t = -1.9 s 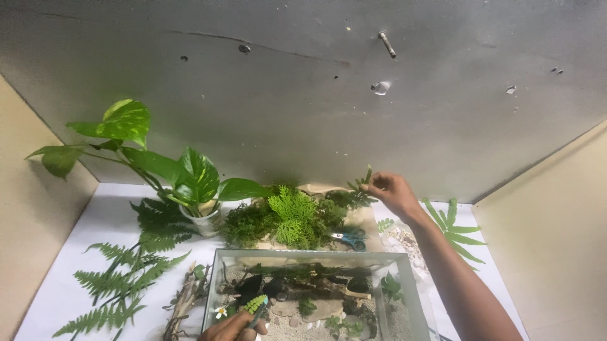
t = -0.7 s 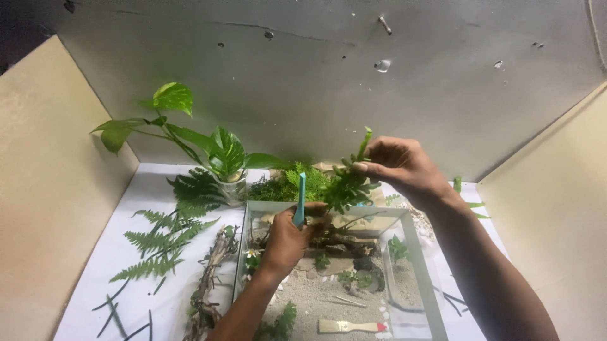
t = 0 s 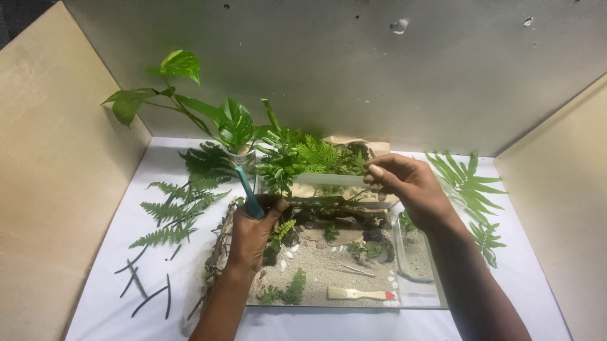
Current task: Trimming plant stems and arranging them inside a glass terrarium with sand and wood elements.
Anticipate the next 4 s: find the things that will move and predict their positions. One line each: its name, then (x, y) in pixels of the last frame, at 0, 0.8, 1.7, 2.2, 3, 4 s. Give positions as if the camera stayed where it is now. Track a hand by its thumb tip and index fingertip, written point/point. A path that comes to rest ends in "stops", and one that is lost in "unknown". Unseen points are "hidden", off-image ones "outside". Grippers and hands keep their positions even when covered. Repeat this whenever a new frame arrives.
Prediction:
leafy green plant sprig: (282, 163) (306, 182) (283, 173) (272, 188) stops
teal plastic scoop: (249, 193) (255, 198) (214, 194) (239, 171) (247, 171) (245, 171)
left hand: (286, 201)/(281, 200) (296, 214)/(288, 209) (244, 194)/(242, 196) (261, 185)/(252, 173) (264, 181)/(258, 177) (265, 180)/(258, 179)
right hand: (373, 170)/(366, 165) (288, 214)/(297, 218) (283, 202)/(288, 198) (267, 199)/(274, 198) (265, 203)/(264, 199) (264, 204)/(266, 203)

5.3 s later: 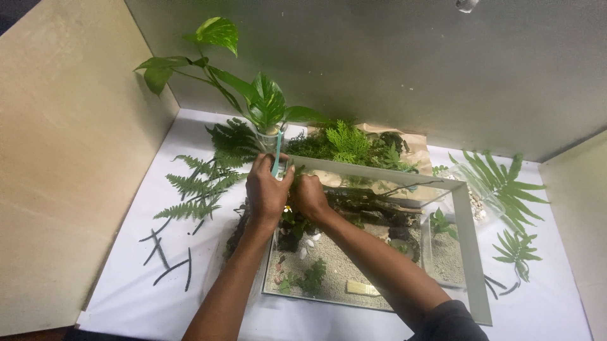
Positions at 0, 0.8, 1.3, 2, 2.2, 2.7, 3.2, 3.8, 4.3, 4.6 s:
teal plastic scoop: (277, 156) (279, 154) (277, 154) (277, 154) (280, 153) (288, 153) (303, 144) (295, 145) stops
left hand: (291, 168)/(285, 159) (288, 171)/(282, 154) (292, 170)/(282, 155) (290, 169)/(282, 154) (292, 170)/(282, 154) (301, 166)/(291, 149) (302, 163)/(301, 142) (298, 162)/(294, 148) stops
right hand: (288, 196)/(292, 198) (302, 194)/(303, 194) (295, 184)/(303, 186) (291, 192)/(299, 196) (296, 202)/(301, 203) (290, 200)/(295, 195) (282, 187)/(289, 200) (283, 188)/(291, 190) (280, 186)/(284, 189) (283, 191)/(287, 191)

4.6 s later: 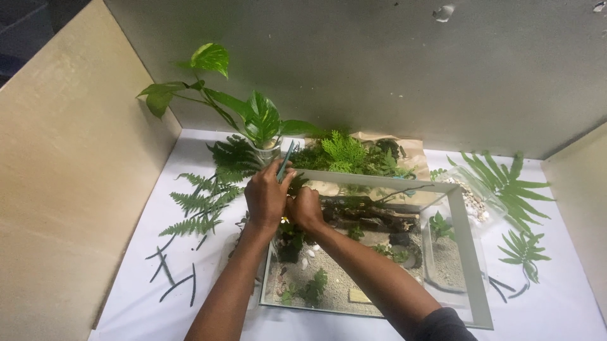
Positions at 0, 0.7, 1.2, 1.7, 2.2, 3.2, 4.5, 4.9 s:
right hand: (281, 204)/(285, 203) (283, 200)/(290, 202) (282, 206)/(286, 213) (279, 203)/(285, 209) (282, 208)/(289, 212) (291, 213)/(291, 213) (378, 267)/(373, 271) (319, 234)/(318, 230)

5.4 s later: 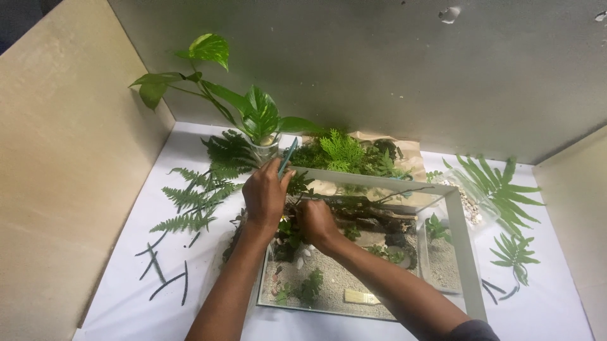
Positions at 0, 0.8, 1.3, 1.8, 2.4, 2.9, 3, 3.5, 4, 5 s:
teal plastic scoop: (287, 157) (289, 157) (290, 159) (290, 158) (291, 158) (293, 158) (292, 158) (293, 157) (270, 166) (268, 197)
metal tweezers: hidden hidden hidden hidden hidden hidden hidden (306, 212) (334, 230) (378, 286)
left hand: (291, 174)/(284, 166) (290, 174)/(284, 165) (291, 175)/(283, 167) (292, 175)/(282, 165) (291, 175)/(282, 164) (292, 175)/(284, 162) (292, 175)/(283, 162) (293, 174)/(286, 158) (281, 164)/(277, 158) (285, 207)/(292, 207)
right hand: (298, 219)/(295, 219) (295, 214)/(292, 214) (295, 214)/(293, 217) (296, 216)/(295, 218) (297, 219)/(296, 219) (297, 213)/(296, 215) (298, 212)/(296, 214) (308, 221)/(305, 219) (353, 243)/(348, 233) (393, 287)/(384, 287)

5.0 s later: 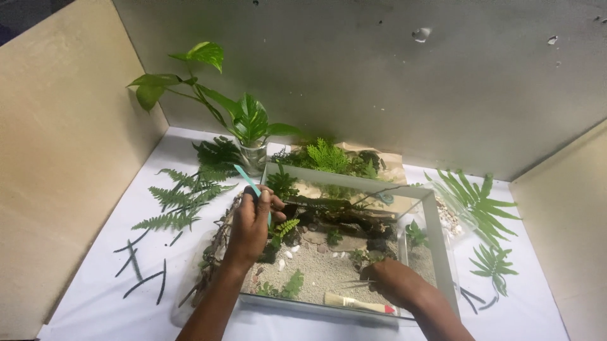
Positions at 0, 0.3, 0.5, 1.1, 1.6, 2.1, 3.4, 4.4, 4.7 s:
teal plastic scoop: (250, 184) (274, 188) (289, 203) (292, 208) (298, 212) (306, 216) (374, 239) hidden hidden
metal tweezers: (357, 283) (360, 279) (359, 278) (355, 269) (351, 269) (350, 267) (343, 288) stops
left hand: (266, 194)/(274, 196) (285, 205)/(286, 207) (300, 219)/(284, 197) (304, 218)/(291, 215) (303, 224)/(294, 217) (304, 228)/(297, 217) (375, 222)/(378, 221) (303, 241)/(305, 230) (304, 240)/(305, 229)
right hand: (372, 285)/(363, 286) (376, 282)/(374, 286) (376, 284)/(378, 290) (367, 285)/(363, 277) (366, 284)/(362, 280) (366, 278)/(365, 277) (386, 252)/(373, 233) (443, 288)/(444, 293) (433, 280)/(435, 283)

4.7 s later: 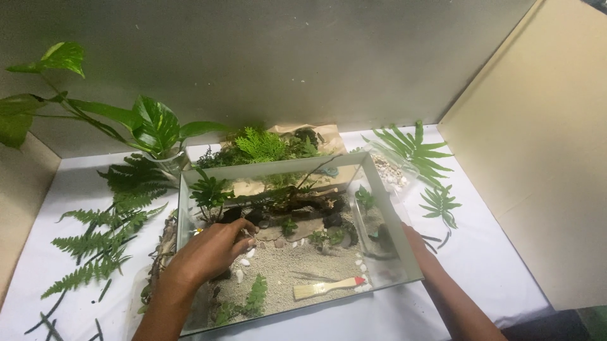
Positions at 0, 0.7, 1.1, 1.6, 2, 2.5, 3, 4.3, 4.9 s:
teal plastic scoop: hidden hidden (412, 221) (424, 204) (310, 231) (246, 260) (237, 268) (274, 240) (265, 237)
left hand: (253, 246)/(252, 233) (231, 213)/(235, 208) (199, 192)/(207, 191) (220, 211)/(223, 199) (224, 211)/(226, 202) (223, 211)/(228, 201) (221, 211)/(226, 200) (220, 216)/(224, 208) (220, 217)/(223, 207)
right hand: (394, 237)/(397, 239) (407, 237)/(406, 236) (417, 234)/(418, 230) (434, 227)/(434, 224) (333, 249)/(331, 246) (259, 270)/(259, 268) (246, 279)/(248, 282) (290, 241)/(288, 246) (284, 238)/(282, 245)

